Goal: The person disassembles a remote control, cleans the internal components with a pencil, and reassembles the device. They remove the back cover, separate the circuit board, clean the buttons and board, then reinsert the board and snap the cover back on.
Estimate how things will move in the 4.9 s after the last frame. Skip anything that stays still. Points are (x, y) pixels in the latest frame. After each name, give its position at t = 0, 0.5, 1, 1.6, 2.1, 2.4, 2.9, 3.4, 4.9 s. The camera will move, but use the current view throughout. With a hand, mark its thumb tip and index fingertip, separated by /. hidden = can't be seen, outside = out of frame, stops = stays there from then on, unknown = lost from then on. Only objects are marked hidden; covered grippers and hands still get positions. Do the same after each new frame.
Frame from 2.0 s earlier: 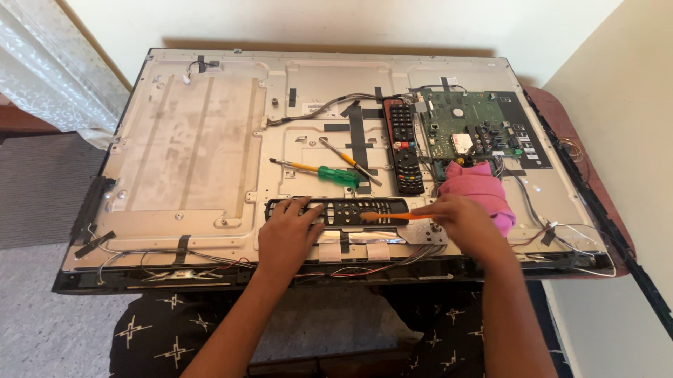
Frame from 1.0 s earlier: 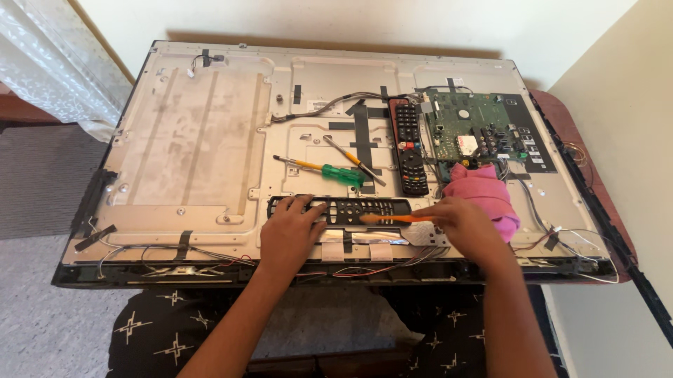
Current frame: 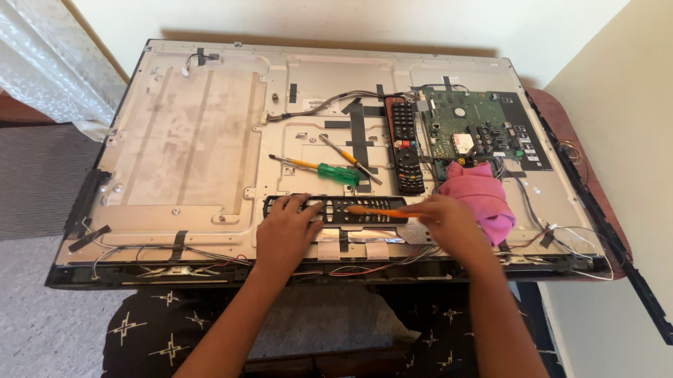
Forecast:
orange toothbrush: (391, 213) (399, 211) (405, 225) (426, 207) (394, 201) (321, 224) (328, 216) (437, 177) (413, 162)
left hand: (321, 223)/(319, 204) (320, 223)/(319, 205) (321, 223)/(319, 205) (320, 224)/(319, 206) (319, 229)/(309, 188) (282, 231)/(268, 195) (284, 229)/(275, 197) (310, 235)/(304, 196) (310, 234)/(312, 195)
right hand: (423, 222)/(406, 208) (433, 220)/(424, 207) (443, 227)/(429, 216) (457, 220)/(449, 208) (437, 210)/(424, 195) (368, 226)/(348, 217) (389, 217)/(378, 204) (471, 194)/(474, 167) (417, 179)/(427, 155)

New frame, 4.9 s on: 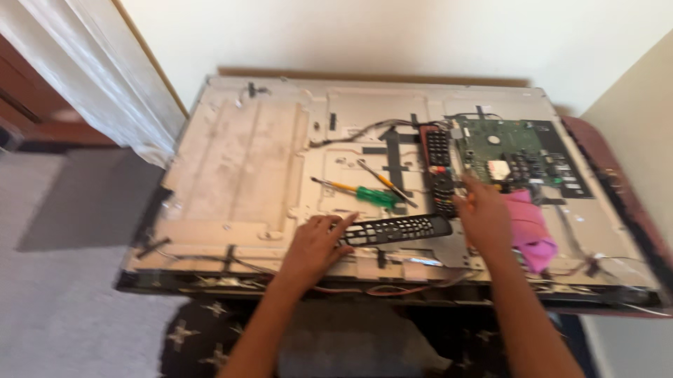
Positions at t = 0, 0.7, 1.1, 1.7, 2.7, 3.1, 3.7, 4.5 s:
orange toothbrush: (466, 183) (464, 203) stops
black remote front casing with button holes: (385, 230) (388, 234) (380, 236) (379, 234) (378, 248) (378, 248) (378, 248) hidden
black rubber remote keypad: (441, 171) (437, 168) (439, 171) (510, 166) (389, 228) (381, 230) stops
left hand: (352, 250)/(356, 212) (347, 245)/(345, 206) (340, 238)/(337, 205) (345, 228)/(343, 200) (327, 225)/(326, 209) (318, 234)/(319, 208) (316, 239)/(318, 218) (328, 237)/(337, 225)
right hand: (455, 199)/(465, 176) (431, 201)/(451, 182) (442, 203)/(453, 199) (553, 162)/(531, 156) (448, 232)/(448, 222) (439, 227)/(436, 215) (434, 231)/(431, 217) (429, 236)/(429, 219)

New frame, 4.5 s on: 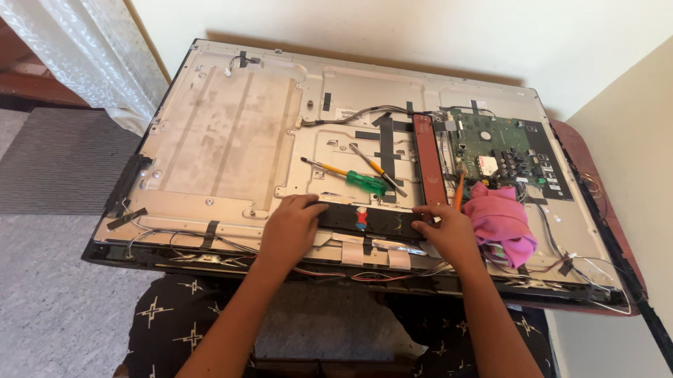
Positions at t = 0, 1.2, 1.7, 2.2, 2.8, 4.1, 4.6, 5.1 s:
left hand: (314, 219)/(324, 207) (363, 260)/(356, 213) (363, 261)/(356, 213) (363, 263)/(357, 213) (361, 262)/(357, 213) (360, 260)/(357, 212) (364, 262)/(358, 213) (367, 256)/(355, 212)
right hand: (414, 226)/(416, 209) (422, 233)/(424, 211) (422, 232)/(422, 211) (422, 234)/(420, 212) (423, 235)/(422, 214) (402, 251)/(409, 231) (391, 246)/(398, 236) (360, 253)/(364, 214)

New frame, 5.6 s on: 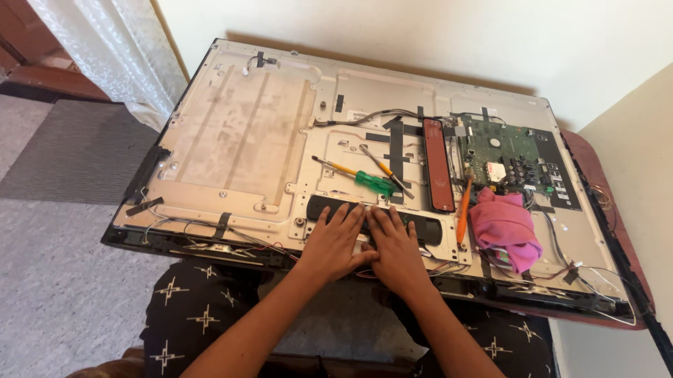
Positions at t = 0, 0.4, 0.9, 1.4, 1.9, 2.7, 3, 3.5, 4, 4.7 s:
black rubber remote keypad: (372, 219) (379, 220) (379, 229) (377, 207) (370, 206) (370, 210) (374, 211) stops
left hand: (378, 256)/(363, 208) (381, 257)/(364, 211) (378, 260)/(363, 210) (382, 266)/(371, 211) (383, 257)/(374, 214) (385, 258)/(378, 216) stops
right hand: (364, 243)/(370, 213) (376, 244)/(374, 212) (385, 253)/(371, 225) (397, 238)/(384, 222) (397, 238)/(398, 213) (407, 232)/(405, 217) (423, 228)/(428, 212) (420, 232)/(424, 214) (418, 236)/(428, 216) (416, 250)/(411, 236)

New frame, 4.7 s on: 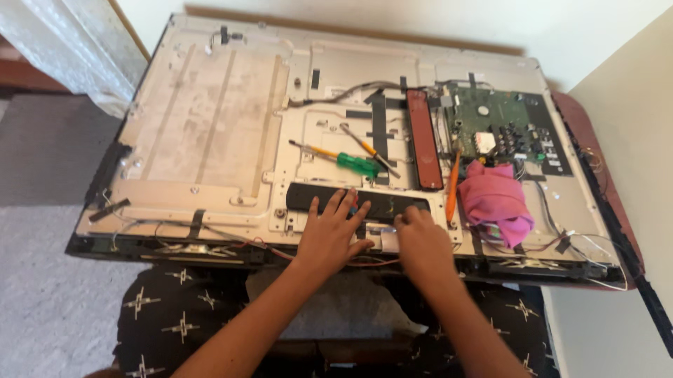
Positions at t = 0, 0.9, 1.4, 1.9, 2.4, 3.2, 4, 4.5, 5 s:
black rubber remote keypad: (357, 203) (350, 197) (348, 217) stops
black remote back cover with red circuit board: (424, 139) (424, 139) (421, 145) (421, 137) (444, 119) (324, 182) (306, 173) (332, 187) (362, 197)
left hand: (372, 244)/(365, 202) (365, 248)/(361, 199) (364, 245)/(360, 205) (364, 242)/(362, 201) (358, 227)/(361, 182) (330, 202)/(347, 181) (290, 171)/(283, 157) (291, 172)/(308, 172) (296, 177)/(302, 177)
right hand: (404, 233)/(398, 219) (361, 240)/(372, 201) (423, 177)/(431, 153) (410, 171)/(425, 145) (444, 169)/(463, 132) (358, 238)/(381, 171) (357, 224)/(372, 170) (372, 230)/(367, 179) (405, 232)/(392, 187)

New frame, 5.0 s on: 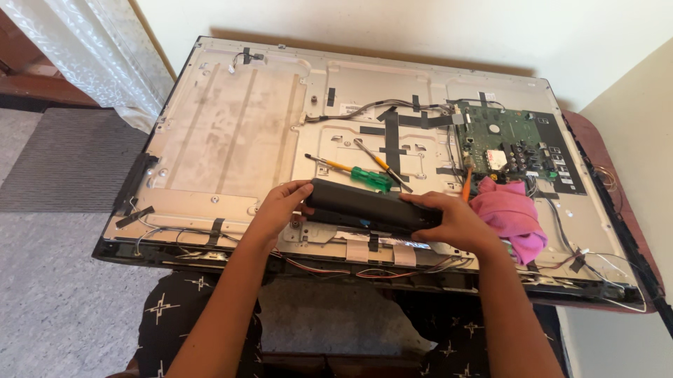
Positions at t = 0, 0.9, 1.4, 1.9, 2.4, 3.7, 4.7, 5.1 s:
black remote back cover with red circuit board: (372, 207) (370, 210) (370, 209) (373, 204) (363, 204) (362, 203) (360, 189) (360, 189)
left hand: (309, 186)/(314, 186) (318, 204)/(310, 177) (309, 187)/(304, 177) (311, 182)/(301, 176) (294, 177)/(297, 171) (314, 183)/(325, 179) (310, 184)/(303, 173) (310, 184)/(304, 175)
right hand: (416, 242)/(402, 197) (410, 243)/(393, 201) (421, 226)/(401, 211) (430, 222)/(414, 189) (411, 219)/(411, 183) (384, 226)/(373, 205) (433, 193)/(434, 166) (427, 195)/(423, 173)

